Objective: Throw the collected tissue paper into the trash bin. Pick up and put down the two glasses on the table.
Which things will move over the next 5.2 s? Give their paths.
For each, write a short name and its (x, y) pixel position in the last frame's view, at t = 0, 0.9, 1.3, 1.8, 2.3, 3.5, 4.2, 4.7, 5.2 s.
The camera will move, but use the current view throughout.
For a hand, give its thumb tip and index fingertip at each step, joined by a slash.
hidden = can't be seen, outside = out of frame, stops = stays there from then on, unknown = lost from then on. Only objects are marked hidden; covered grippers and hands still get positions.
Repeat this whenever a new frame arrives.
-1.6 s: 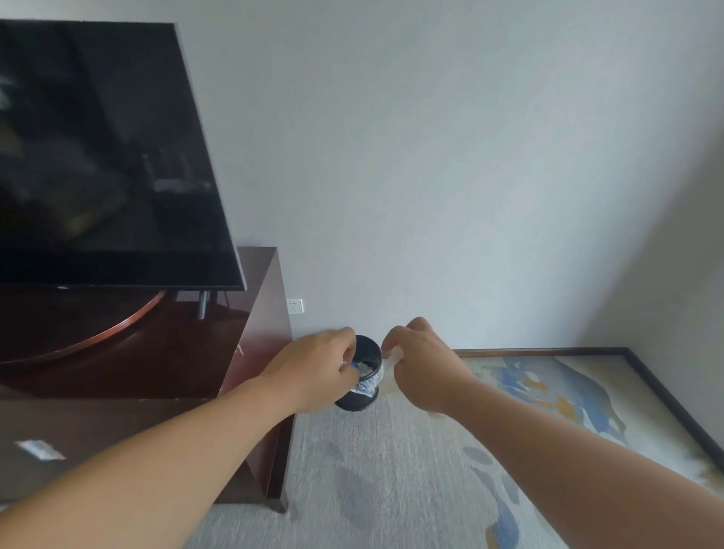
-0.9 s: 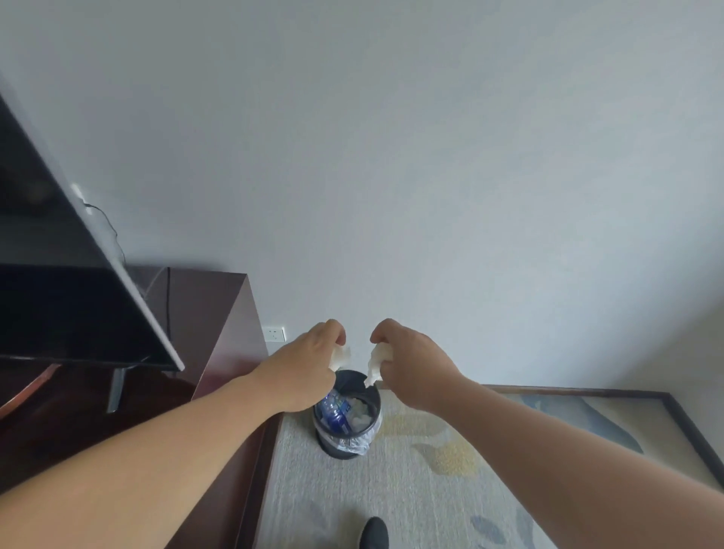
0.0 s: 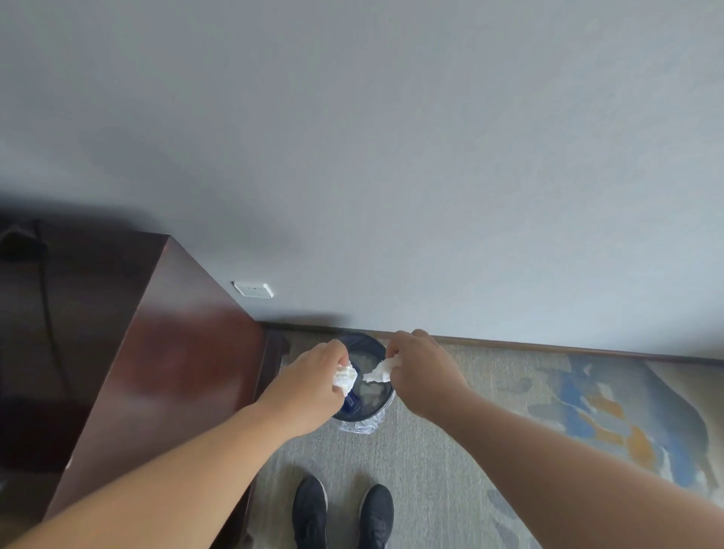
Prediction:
left hand: (331, 383)/(343, 364) (332, 360)/(336, 335) (334, 322)/(335, 282) (252, 430)/(240, 279) unknown
right hand: (405, 362)/(389, 355) (375, 348)/(375, 325) (374, 313)/(372, 281) (363, 419)/(366, 282) unknown

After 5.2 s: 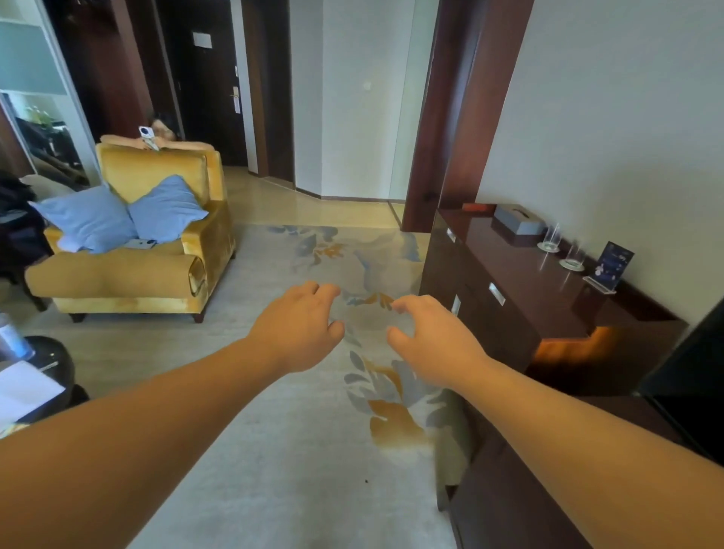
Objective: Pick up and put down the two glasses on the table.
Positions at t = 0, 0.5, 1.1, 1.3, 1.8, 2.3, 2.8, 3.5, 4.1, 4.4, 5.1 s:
clear drinking glass: (552, 235) (552, 235) (552, 235) (552, 235) (552, 235) (552, 235) (552, 235) (555, 233) (554, 223) stops
clear drinking glass: (576, 255) (576, 255) (576, 255) (576, 255) (576, 255) (576, 255) (576, 255) (582, 252) (589, 244) (591, 238) (583, 247)
left hand: (342, 314)/(337, 284) (379, 241)/(376, 227) (405, 207)/(404, 198) (420, 195)/(421, 187) (481, 196)/(485, 191) (527, 207)/(534, 202) (549, 220)/(560, 213) (550, 238)/(559, 234) (551, 230)/(556, 223) (552, 225)/(558, 218) (551, 231)/(560, 223)
right hand: (387, 324)/(391, 297) (404, 245)/(407, 235) (424, 207)/(428, 201) (436, 197)/(442, 192) (494, 201)/(502, 199) (544, 220)/(556, 220) (570, 238)/(589, 243) (565, 248)/(585, 257) (575, 240)/(594, 246) (576, 234)/(595, 240) (568, 243)/(589, 249)

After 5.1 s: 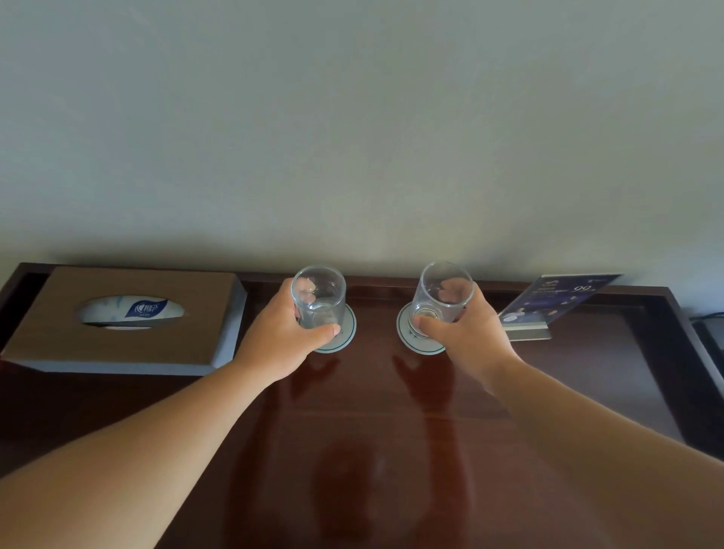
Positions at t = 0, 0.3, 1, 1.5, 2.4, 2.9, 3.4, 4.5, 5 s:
clear drinking glass: (319, 298) (325, 299) (328, 302) (331, 300) (346, 308) (365, 297) (369, 303) stops
round white coaster with green logo: (330, 327) (330, 327) (330, 327) (330, 327) (367, 326) stops
left hand: (340, 327)/(325, 284) (344, 328)/(327, 290) (344, 330)/(328, 291) (346, 328)/(328, 290) (360, 333)/(342, 298) (383, 326)/(368, 287) (386, 351)/(347, 308) (371, 353)/(345, 312) (329, 319)/(329, 299)
right hand: (412, 318)/(438, 281) (412, 322)/(435, 286) (412, 325)/(433, 287) (412, 325)/(434, 288) (415, 325)/(437, 287) (415, 325)/(440, 286) (416, 324)/(441, 285) (429, 353)/(454, 340) (393, 347)/(384, 341)

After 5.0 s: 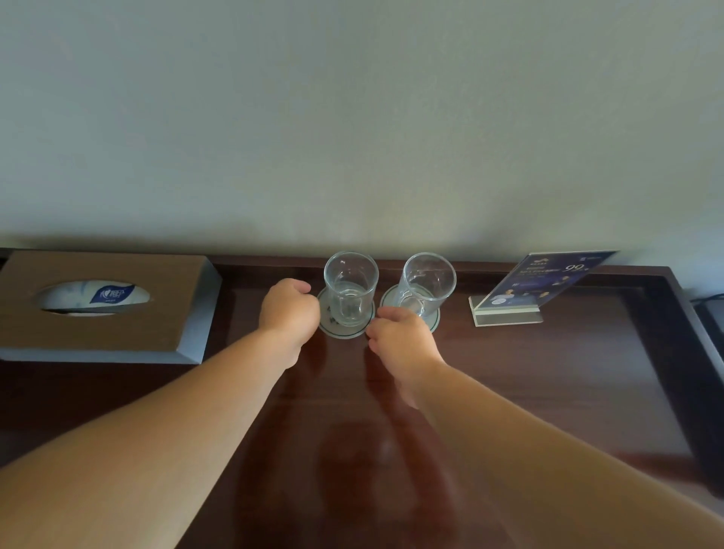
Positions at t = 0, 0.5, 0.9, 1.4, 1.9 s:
clear drinking glass: (351, 288) (354, 286) (350, 287) (337, 288) (337, 282)
left hand: (308, 304)/(309, 284) (307, 312)/(320, 303) (300, 304)/(322, 295) (309, 297)/(322, 293) (353, 313)/(338, 279)
right hand: (374, 332)/(364, 326) (372, 334)/(377, 324) (362, 337)/(352, 311) (344, 314)/(356, 299) (337, 311)/(341, 287)

